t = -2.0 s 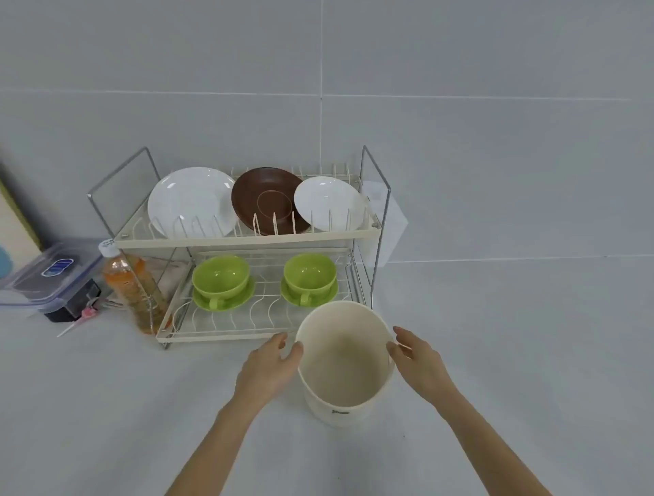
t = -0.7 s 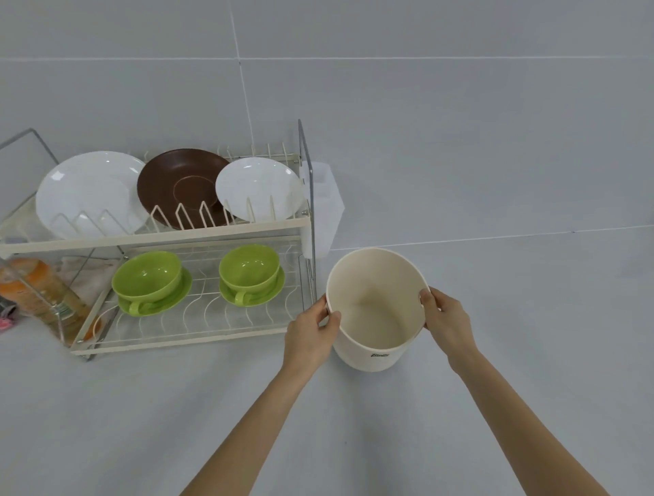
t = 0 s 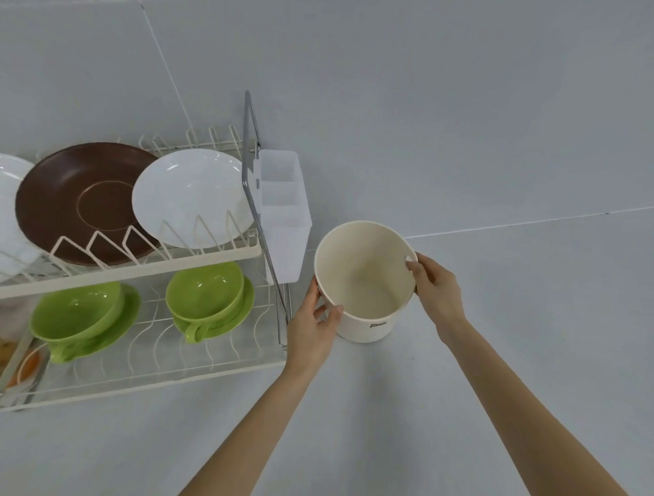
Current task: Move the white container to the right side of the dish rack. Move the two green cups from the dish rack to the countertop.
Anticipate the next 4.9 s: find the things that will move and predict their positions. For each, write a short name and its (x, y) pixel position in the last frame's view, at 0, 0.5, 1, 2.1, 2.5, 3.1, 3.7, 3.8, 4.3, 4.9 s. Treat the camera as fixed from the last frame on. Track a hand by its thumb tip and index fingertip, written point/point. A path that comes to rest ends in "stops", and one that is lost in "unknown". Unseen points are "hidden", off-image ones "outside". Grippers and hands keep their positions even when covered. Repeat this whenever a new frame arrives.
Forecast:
green cup with handle: (205, 294) (205, 294) (205, 294) (210, 294) (189, 316) (175, 433) (210, 439) (211, 437) (194, 448) (194, 448)
green saucer: (215, 311) (215, 311) (215, 311) (219, 318) (202, 343) (192, 456) (222, 460) (224, 458) (217, 453) (217, 453)
left hand: (340, 307)/(321, 268) (339, 313)/(319, 275) (254, 365)/(247, 324) (174, 295)/(169, 296) (152, 336)/(159, 339) (140, 457)/(146, 442) (173, 463)/(172, 460) (174, 462)/(183, 448) (51, 391)/(62, 368) (42, 316)/(57, 320)
right hand: (411, 258)/(400, 254) (401, 283)/(409, 257) (340, 342)/(341, 311) (232, 289)/(252, 300) (221, 321)/(237, 337) (222, 432)/(204, 444) (243, 439)/(259, 431) (238, 440)/(263, 423) (145, 381)/(169, 356) (104, 305)/(130, 318)

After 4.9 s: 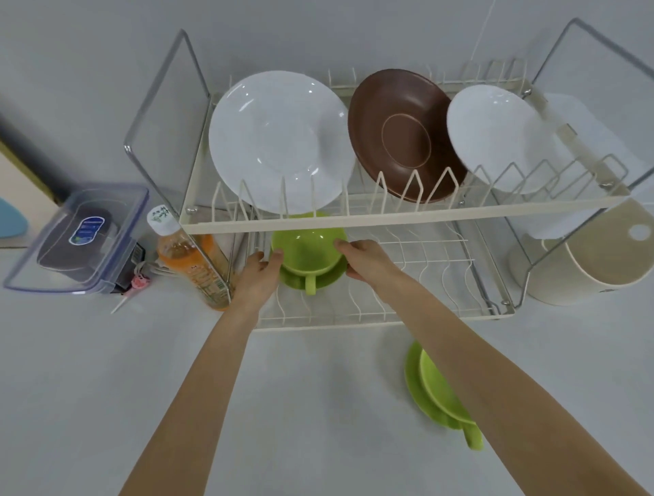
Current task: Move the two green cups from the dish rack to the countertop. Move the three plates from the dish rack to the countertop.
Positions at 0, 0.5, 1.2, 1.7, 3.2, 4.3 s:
green cup with handle: (309, 246) (318, 263) (341, 385) (339, 379) stops
green saucer: (311, 270) (321, 293) (342, 416) (341, 411) (348, 426) (348, 426)
brown plate: (405, 136) (405, 136) (405, 136) (405, 136) (405, 136) (397, 117)
small white plate: (501, 139) (501, 139) (501, 139) (501, 139) (501, 139) (476, 132)
left hand: (279, 247)/(268, 253) (281, 279)/(293, 278) (305, 407)/(302, 385) (306, 403)/(306, 385) (445, 139)/(422, 95) (353, 98)/(341, 92)
right hand: (335, 243)/(339, 258) (354, 271)/(350, 287) (377, 396)/(378, 401) (371, 385)/(369, 384) (582, 171)/(553, 122) (530, 54)/(511, 59)

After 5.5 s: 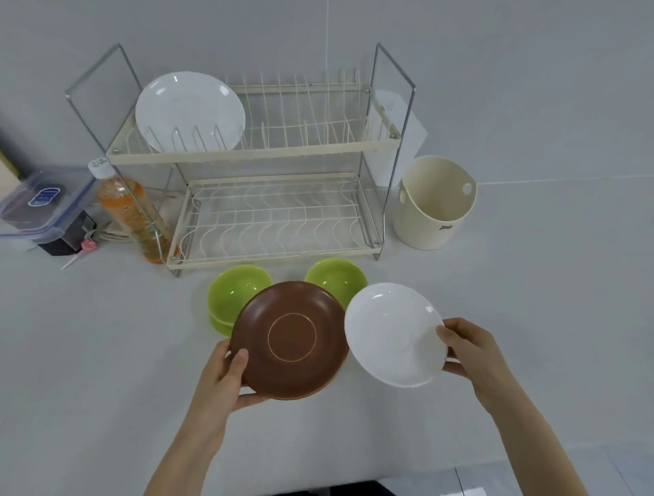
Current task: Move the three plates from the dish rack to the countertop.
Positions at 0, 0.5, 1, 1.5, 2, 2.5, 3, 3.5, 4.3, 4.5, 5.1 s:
brown plate: (291, 339) (296, 372) (294, 367) (294, 349) stops
small white plate: (395, 334) (388, 357) (386, 357) (387, 351) stops
large white plate: (190, 115) (190, 115) (190, 115) (190, 115) (190, 115) (195, 115) (195, 108) (186, 68) (184, 346) (182, 369) (183, 378)
left hand: (244, 350)/(253, 338) (255, 387)/(261, 377) (256, 381)/(256, 365) (250, 344)/(252, 326) (212, 187)/(209, 153) (155, 99)/(142, 88) (144, 92)/(141, 101) (94, 59)/(95, 31) (110, 347)/(118, 332) (112, 365)/(121, 352) (130, 375)/(133, 358)
right hand: (439, 330)/(429, 332) (428, 360)/(421, 357) (433, 364)/(420, 356) (404, 312)/(401, 286) (320, 189)/(312, 155) (236, 99)/(246, 85) (249, 108)/(241, 111) (255, 67)/(243, 47) (235, 326)/(214, 323) (229, 351)/(222, 358) (215, 360)/(204, 372)

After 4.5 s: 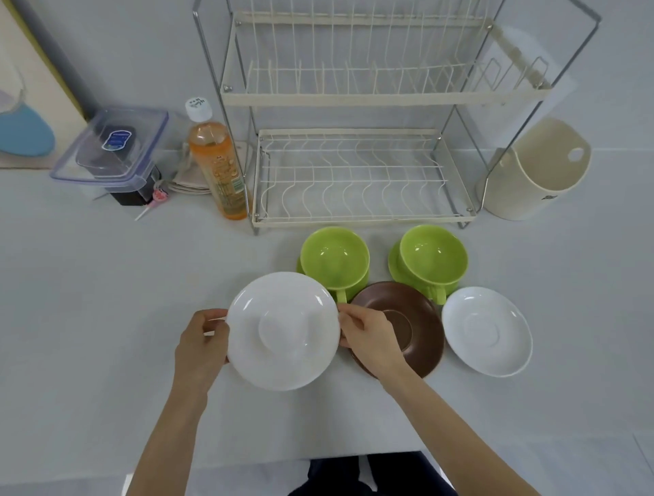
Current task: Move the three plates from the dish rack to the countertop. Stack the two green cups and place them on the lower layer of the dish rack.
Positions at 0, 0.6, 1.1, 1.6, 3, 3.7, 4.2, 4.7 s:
green cup with handle: (433, 256) (433, 256) (433, 256) (436, 253) (574, 247) (579, 245) (554, 224) (529, 239)
green cup with handle: (335, 258) (335, 258) (335, 258) (337, 257) (509, 246) (508, 245) (501, 251) (508, 261)
left hand: (224, 324)/(229, 312) (239, 334)/(233, 317) (340, 311)/(335, 296) (347, 289)/(360, 298) (504, 278)/(521, 289) (518, 276)/(528, 287) (521, 275)/(534, 290) (515, 282)/(529, 293)
right hand: (339, 317)/(327, 323) (327, 325)/(322, 337) (447, 300)/(447, 282) (444, 282)/(442, 296) (586, 279)/(579, 288) (589, 273)/(584, 280) (562, 255)/(560, 265) (543, 263)/(540, 274)

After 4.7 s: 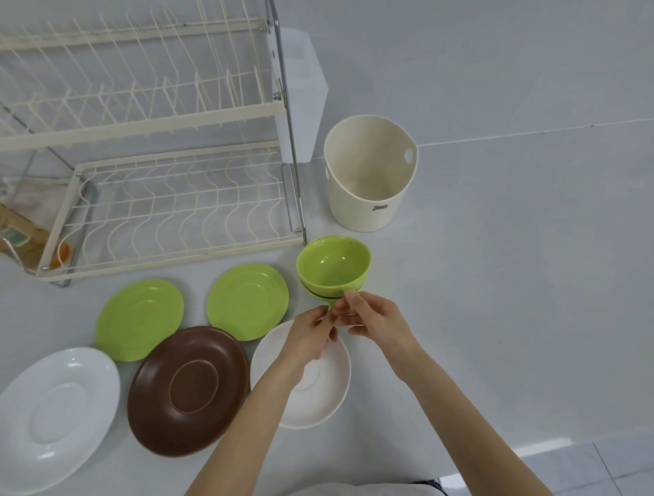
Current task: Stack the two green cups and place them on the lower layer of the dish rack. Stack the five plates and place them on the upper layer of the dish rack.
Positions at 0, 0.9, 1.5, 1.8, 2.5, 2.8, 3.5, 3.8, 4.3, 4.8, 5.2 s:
green cup with handle: (333, 264) (330, 262) (210, 241) (131, 219) (120, 182) stops
green cup with handle: (331, 286) (327, 287) (216, 271) (142, 249) (133, 208) (133, 207) (122, 204) stops
brown plate: (190, 390) (190, 390) (190, 390) (190, 390) (190, 390) (190, 390) (190, 390) (190, 390) (193, 389) (215, 377) (236, 357)
large white plate: (54, 416) (54, 416) (54, 416) (54, 416) (54, 416) (54, 416) (54, 416) (54, 416) (61, 418) (96, 424) (128, 424)
left hand: (335, 310)/(340, 324) (303, 274)/(311, 267) (172, 254)/(189, 246) (95, 228)/(110, 223) (82, 180)/(98, 184) (82, 178)/(102, 188) (83, 254)/(102, 249) (83, 324)/(86, 304) (39, 371)/(50, 350) (51, 393)/(59, 387) (76, 404)/(79, 398)
right hand: (344, 291)/(334, 306) (354, 256)/(344, 253) (228, 231)/(226, 227) (152, 208)/(159, 208) (136, 169)/(147, 175) (128, 164)/(146, 175) (150, 232)/(164, 221) (198, 307)/(207, 293) (223, 344)/(236, 330) (248, 330)/(250, 324) (277, 312)/(277, 307)

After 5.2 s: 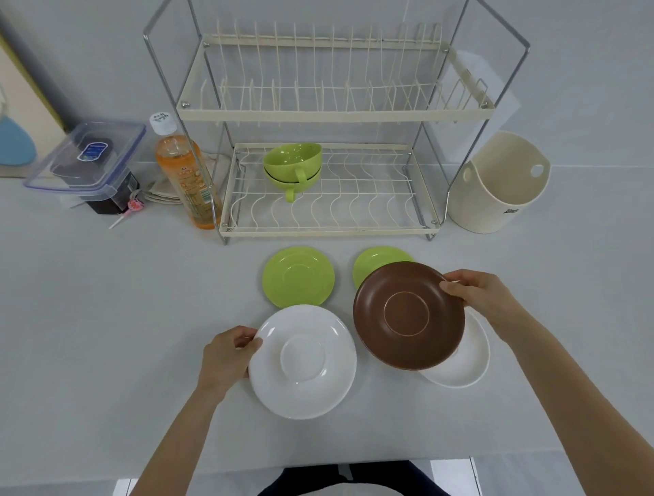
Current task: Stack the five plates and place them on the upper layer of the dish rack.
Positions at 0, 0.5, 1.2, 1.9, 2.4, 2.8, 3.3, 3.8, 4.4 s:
green saucer: (382, 266) (382, 266) (382, 266) (382, 266) (382, 266) (382, 266) (382, 266) (385, 278) (396, 276)
brown plate: (409, 315) (353, 338) (339, 353) (353, 349) (351, 348) (348, 353) (353, 352) stops
small white plate: (457, 353) (457, 353) (457, 353) (443, 343) (422, 319) (366, 338) (355, 348) stops
large white plate: (302, 361) (317, 366) (338, 362) (353, 358) stops
left hand: (259, 338)/(261, 334) (280, 336)/(284, 337) (298, 341)/(300, 335) (313, 339)/(314, 336) (313, 342)/(311, 336) (313, 331)/(315, 334) stops
right hand: (438, 284)/(433, 280) (384, 308)/(380, 304) (377, 311)/(373, 304) (464, 310)/(454, 304) (454, 294)/(440, 283) (395, 303)/(385, 295) (378, 307)/(373, 297) (412, 282)/(418, 276) (430, 281)/(428, 278)

